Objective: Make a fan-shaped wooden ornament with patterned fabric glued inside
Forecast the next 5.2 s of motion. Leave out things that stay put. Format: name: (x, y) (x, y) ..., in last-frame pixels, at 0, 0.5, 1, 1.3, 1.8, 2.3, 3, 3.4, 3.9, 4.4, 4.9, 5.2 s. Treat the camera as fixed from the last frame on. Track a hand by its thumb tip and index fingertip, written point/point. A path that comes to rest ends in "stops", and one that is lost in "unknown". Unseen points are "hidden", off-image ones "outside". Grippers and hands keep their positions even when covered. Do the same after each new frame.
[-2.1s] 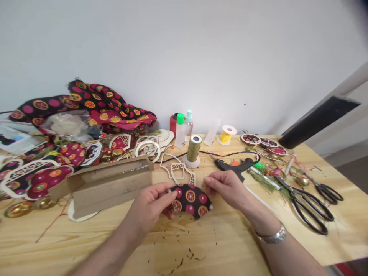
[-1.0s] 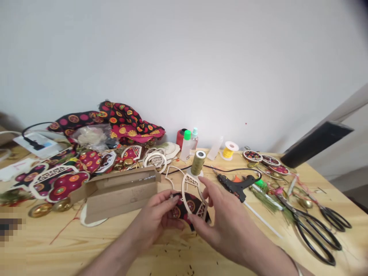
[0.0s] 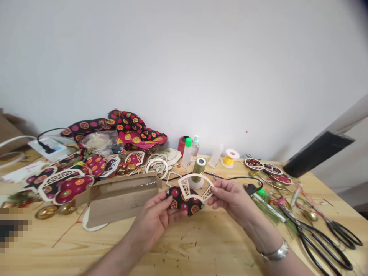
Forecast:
fan-shaped black patterned fabric piece: (185, 202) (190, 193) (189, 193) (188, 193) (189, 191) (190, 194) (189, 195) (190, 195) (195, 196) (196, 201) (193, 208) (189, 208)
fan-shaped wooden lattice frame: (196, 186) (187, 195) (186, 194) (186, 194) (186, 192) (186, 195) (187, 196) (187, 196) (189, 195) (190, 202) (189, 211) (188, 210)
left hand: (179, 196)/(180, 192) (175, 195)/(179, 186) (179, 199)/(182, 189) (180, 198)/(182, 188) (178, 195)/(181, 187) (178, 197)/(182, 189) (179, 199)/(181, 193) (178, 200)/(180, 193) (179, 198)/(181, 192) (179, 197)/(176, 192) (184, 205)/(184, 201) (183, 203)/(183, 202)
right hand: (211, 187)/(211, 190) (200, 191)/(204, 196) (198, 191)/(204, 196) (198, 191)/(204, 199) (202, 186)/(204, 193) (198, 191)/(198, 199) (199, 191)/(200, 199) (201, 191)/(202, 198) (200, 192)/(202, 200) (199, 196)/(201, 207) (189, 227)/(191, 204) (190, 226)/(188, 202)

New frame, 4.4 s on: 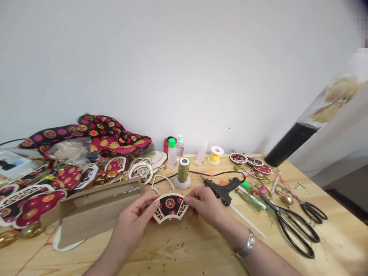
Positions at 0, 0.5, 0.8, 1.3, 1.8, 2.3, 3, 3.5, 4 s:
fan-shaped black patterned fabric piece: (171, 205) (171, 215) stops
fan-shaped wooden lattice frame: (171, 205) (171, 214) (170, 215) (172, 208) (175, 247) (181, 254) stops
translucent white glue bottle: (201, 154) (201, 154) (201, 154) (201, 154) (201, 154) (201, 154) (215, 161) (171, 212) (160, 215)
left hand: (162, 201)/(160, 196) (167, 208)/(169, 205) (167, 207)/(168, 205) (161, 197)/(163, 215) (162, 210)/(166, 203) (164, 224)/(164, 208) (166, 228)/(165, 206) (164, 225)/(169, 203) (159, 212)/(165, 203)
right hand: (184, 197)/(187, 208) (174, 230)/(177, 206) (176, 228)/(174, 205) (177, 221)/(177, 202) (185, 268)/(180, 235) (197, 157)/(206, 149) (207, 167)/(207, 163) (163, 231)/(159, 208) (178, 239)/(160, 218)

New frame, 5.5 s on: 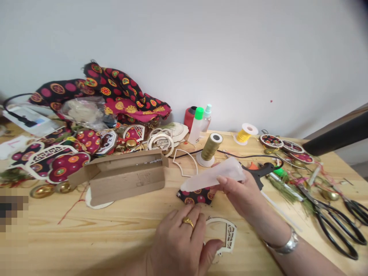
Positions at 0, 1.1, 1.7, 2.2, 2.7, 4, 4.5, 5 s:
translucent white glue bottle: (214, 176) (205, 183) (210, 174) (209, 175) (215, 170) (229, 172) (227, 174) (232, 173)
left hand: (217, 238)/(208, 215) (216, 234)/(207, 218) (215, 233)/(207, 219) (215, 233)/(208, 220) (214, 231)/(207, 219) (210, 226)/(208, 209) stops
right hand: (219, 177)/(215, 172) (202, 186)/(206, 183) (214, 169)/(211, 172) (213, 171)/(210, 174) (223, 164)/(220, 167) (231, 171)/(231, 172) (226, 175)/(230, 176) (231, 172)/(233, 174)

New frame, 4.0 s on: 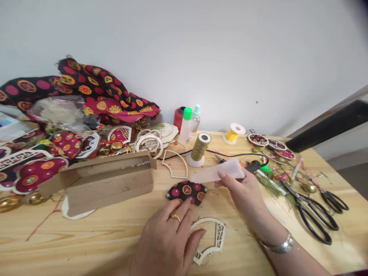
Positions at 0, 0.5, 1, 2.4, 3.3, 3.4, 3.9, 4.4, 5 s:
translucent white glue bottle: (217, 172) (215, 175) (219, 173) (236, 163) (225, 172) (226, 173) (230, 169) (229, 174) (220, 182)
left hand: (198, 228)/(197, 211) (199, 228)/(198, 212) (199, 226)/(197, 211) (198, 224)/(196, 210) (197, 223)/(195, 210) (197, 223)/(195, 211) (197, 225)/(195, 210) (196, 222)/(195, 210) (193, 220)/(193, 212)
right hand: (218, 171)/(219, 172) (213, 175)/(217, 176) (218, 172)/(220, 174) (247, 155)/(242, 160) (225, 169)/(229, 165) (225, 174)/(230, 163) (232, 164)/(234, 162) (239, 165)/(233, 168) (219, 183)/(222, 171)

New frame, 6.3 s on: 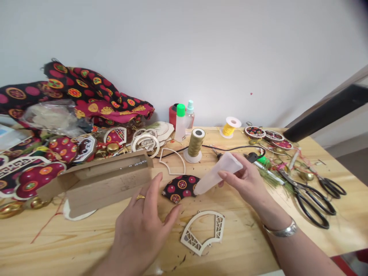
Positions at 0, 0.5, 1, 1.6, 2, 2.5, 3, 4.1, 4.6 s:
translucent white glue bottle: (219, 173) (215, 177) (220, 170) (199, 182) (202, 180) (202, 181) (201, 182) (241, 160) (173, 211)
left hand: (172, 199)/(162, 174) (173, 201)/(164, 175) (172, 200)/(165, 174) (170, 201)/(165, 176) (171, 202)/(164, 177) (170, 201)/(165, 176) (170, 201)/(164, 176) (173, 201)/(165, 176) (173, 223)/(183, 215)
right hand: (218, 172)/(221, 162) (214, 177)/(220, 166) (226, 164)/(226, 163) (200, 185)/(206, 173) (205, 180)/(211, 170) (205, 181)/(211, 170) (202, 184)/(208, 173) (256, 157)/(250, 152) (186, 230)/(194, 203)

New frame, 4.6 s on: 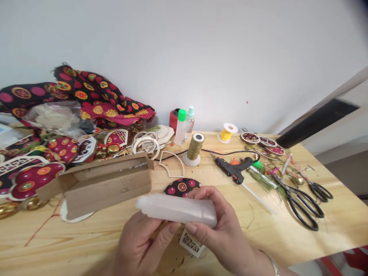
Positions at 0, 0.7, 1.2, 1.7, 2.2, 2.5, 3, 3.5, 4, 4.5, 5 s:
fan-shaped wooden lattice frame: (200, 235) (200, 235) (200, 235) (200, 235) (201, 232) (197, 227) (183, 186) stops
translucent white glue bottle: (176, 209) (240, 141) (211, 131) stops
left hand: (173, 223)/(183, 215) (170, 211)/(176, 194) (167, 203)/(170, 190) (168, 202)/(173, 192) (164, 199)/(168, 188) (168, 203)/(175, 194) (178, 201)/(172, 176) (177, 206)/(169, 178) (175, 202)/(170, 181) stops
right hand: (187, 229)/(195, 204) (218, 154)/(218, 146) (204, 135)/(206, 135) (220, 160)/(219, 164) (212, 213)/(215, 221) (212, 207)/(212, 216) (198, 176)/(197, 181) (195, 175)/(193, 180) stops

